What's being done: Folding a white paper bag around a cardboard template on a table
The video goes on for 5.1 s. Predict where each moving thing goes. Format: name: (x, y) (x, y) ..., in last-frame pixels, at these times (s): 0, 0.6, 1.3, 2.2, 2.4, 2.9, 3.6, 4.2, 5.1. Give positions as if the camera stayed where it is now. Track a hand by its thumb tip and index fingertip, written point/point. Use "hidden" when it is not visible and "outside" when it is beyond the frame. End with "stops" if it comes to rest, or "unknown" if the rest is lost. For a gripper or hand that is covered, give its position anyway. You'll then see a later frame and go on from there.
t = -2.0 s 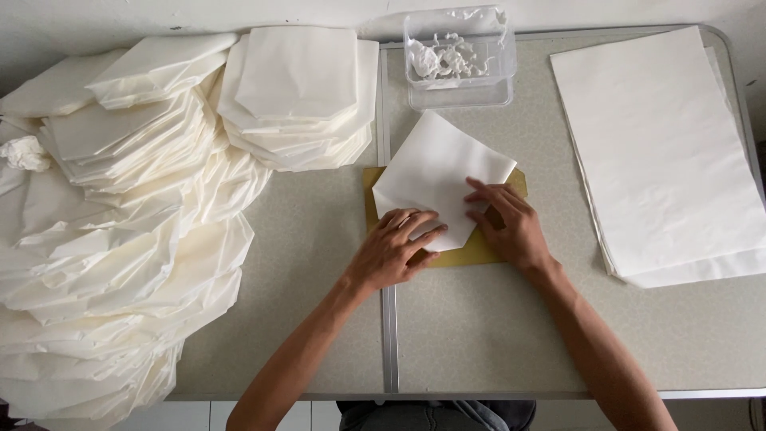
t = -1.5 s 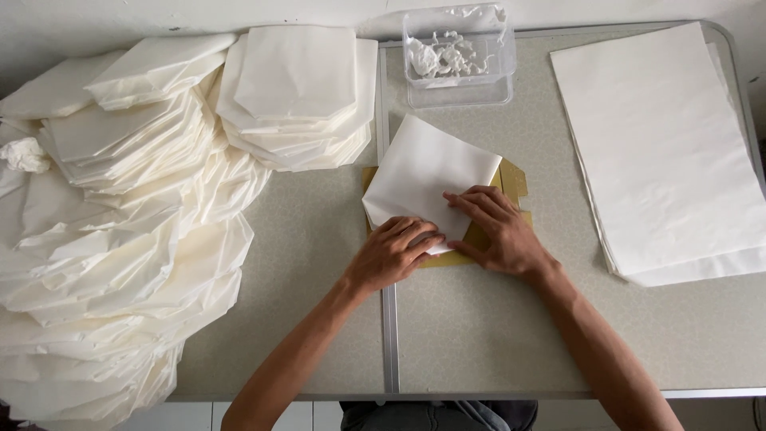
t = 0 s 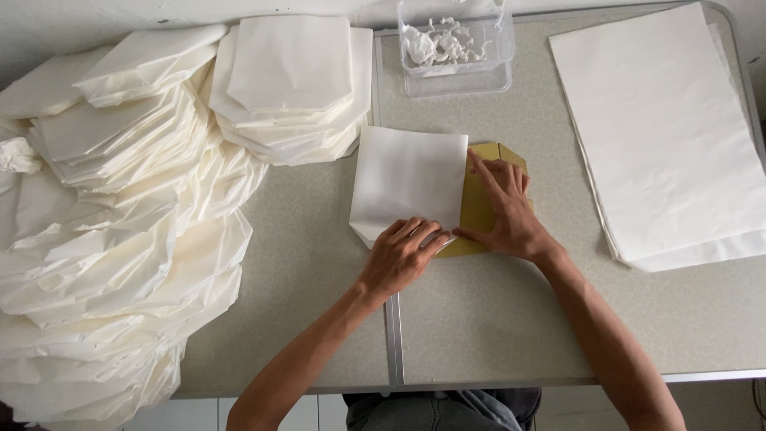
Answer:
white paper bag: (409, 188) (408, 188) (407, 189) (408, 188) (408, 186) (407, 184) (407, 184) (406, 170) (412, 170)
left hand: (437, 244)/(444, 238) (439, 240)/(443, 239) (433, 240)/(440, 240) (440, 239)/(445, 237) (439, 240)/(443, 236) (440, 240)/(443, 239) (436, 237)/(444, 231) (424, 222)/(437, 206) (430, 226)/(426, 205)
right hand: (454, 234)/(471, 152) (458, 191)/(492, 109) (476, 139)/(508, 88) (458, 231)/(461, 176) (460, 232)/(465, 177) (467, 176)/(486, 125) (467, 138)/(488, 93) (447, 232)/(444, 182) (472, 218)/(480, 157)

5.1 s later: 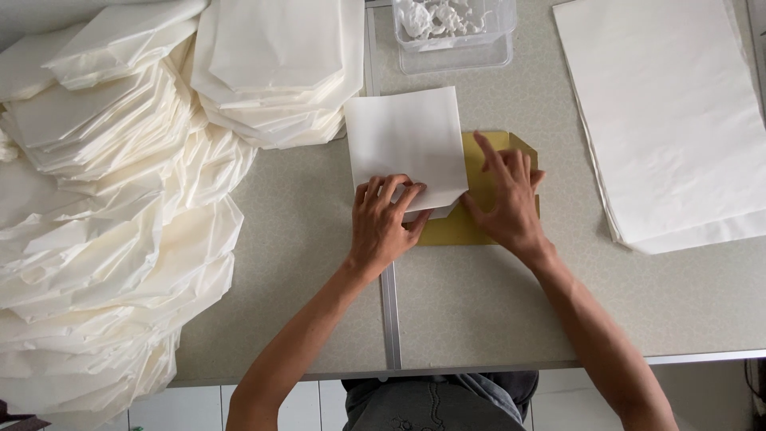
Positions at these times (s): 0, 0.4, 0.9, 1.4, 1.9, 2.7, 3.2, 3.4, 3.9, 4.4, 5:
left hand: (426, 210)/(422, 189) (426, 210)/(422, 190) (427, 211)/(422, 191) (429, 206)/(422, 190) (425, 215)/(436, 205) (427, 227)/(437, 202) (427, 223)/(435, 205) (428, 214)/(435, 203) (425, 214)/(434, 206) (424, 230)/(437, 200) (437, 230)/(441, 198)
right hand: (470, 202)/(478, 138) (470, 205)/(476, 137) (468, 193)/(446, 167) (475, 188)/(465, 154) (448, 203)/(472, 148) (458, 212)/(481, 134) (466, 211)/(480, 136) (451, 213)/(467, 143) (431, 219)/(468, 138) (443, 232)/(472, 142) (464, 208)/(489, 130)

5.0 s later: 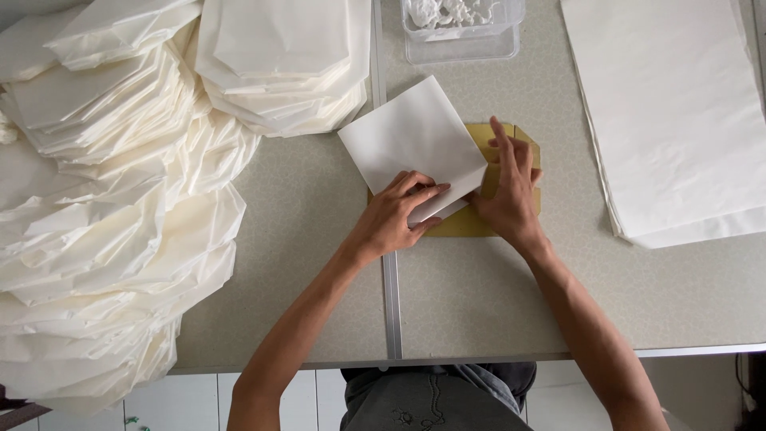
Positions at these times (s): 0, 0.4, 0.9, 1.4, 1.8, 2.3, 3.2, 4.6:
left hand: (441, 221)/(445, 189) (442, 221)/(446, 190) (442, 222)/(445, 190) (441, 221)/(444, 193) (442, 221)/(445, 192) (441, 223)/(444, 192) (442, 220)/(443, 192) (433, 203)/(445, 191)
right hand: (467, 199)/(495, 121) (467, 202)/(493, 120) (461, 203)/(483, 123) (467, 199)/(491, 123) (453, 209)/(481, 127) (455, 213)/(484, 124) (465, 202)/(486, 126) (482, 182)/(497, 121)

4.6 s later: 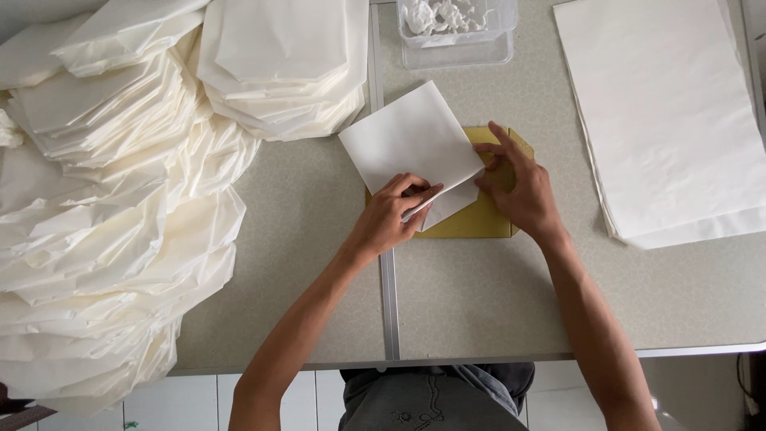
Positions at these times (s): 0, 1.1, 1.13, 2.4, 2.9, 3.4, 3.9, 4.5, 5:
white paper bag: (413, 151) (412, 149) (412, 151) (412, 150) (411, 150) (413, 149) (426, 143) (428, 142) (422, 144)
left hand: (430, 204)/(442, 193) (433, 207)/(441, 197) (432, 206)/(441, 198) (427, 203)/(437, 197) (429, 204)/(436, 198) (433, 203)/(442, 193) (401, 188)/(425, 182) (420, 197)/(427, 179) (428, 200)/(436, 181)
right hand: (478, 184)/(491, 124) (437, 208)/(459, 134) (435, 210)/(457, 134) (435, 211)/(466, 134) (430, 207)/(467, 133) (431, 209)/(480, 130) (445, 205)/(493, 121) (431, 214)/(475, 127) (436, 215)/(489, 126)

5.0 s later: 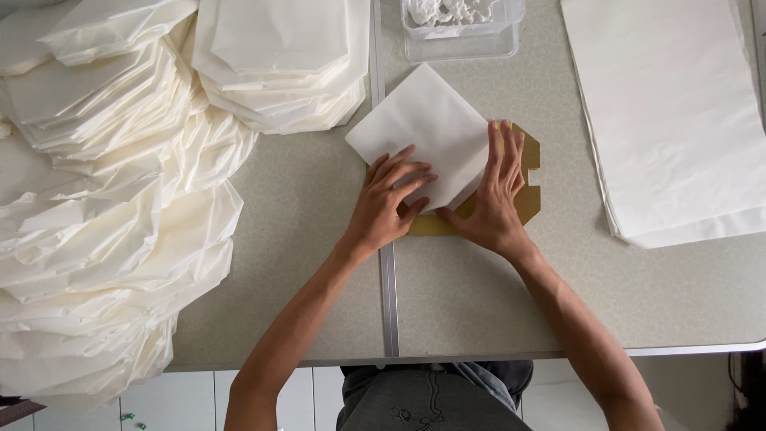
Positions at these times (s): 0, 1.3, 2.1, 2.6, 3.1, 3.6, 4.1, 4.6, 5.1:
left hand: (430, 197)/(438, 177) (428, 199)/(439, 187) (429, 201)/(439, 189) (428, 201)/(439, 189) (428, 200)/(437, 190) (427, 201)/(438, 192) (429, 201)/(437, 190) (426, 204)/(435, 191) (421, 213)/(429, 200)
right hand: (438, 213)/(493, 123) (446, 203)/(495, 126) (437, 217)/(483, 123) (434, 220)/(480, 123) (440, 216)/(485, 123) (454, 204)/(492, 120) (429, 218)/(478, 128) (479, 173)/(512, 113) (502, 148)/(526, 101)

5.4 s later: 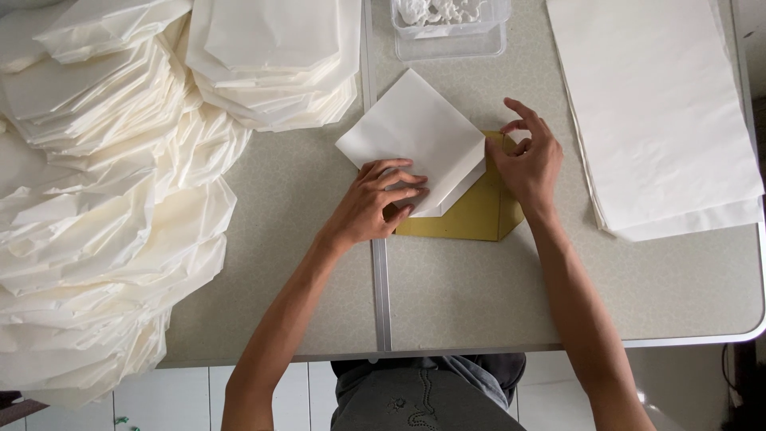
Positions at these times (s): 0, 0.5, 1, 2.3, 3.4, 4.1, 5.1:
white paper bag: (413, 142) (413, 144) (412, 144) (462, 159) (463, 177) stops
left hand: (412, 208)/(421, 197) (412, 209)/(423, 195) (414, 209)/(420, 195) (418, 214)/(422, 178) (425, 232)/(397, 135) (432, 228)/(395, 136) (422, 227)/(399, 136)
right hand: (493, 143)/(507, 100) (487, 169)/(488, 123) (499, 140)/(499, 111) (461, 197)/(456, 169) (419, 212)/(414, 127) (396, 172)/(442, 52) (446, 96)/(474, 37)

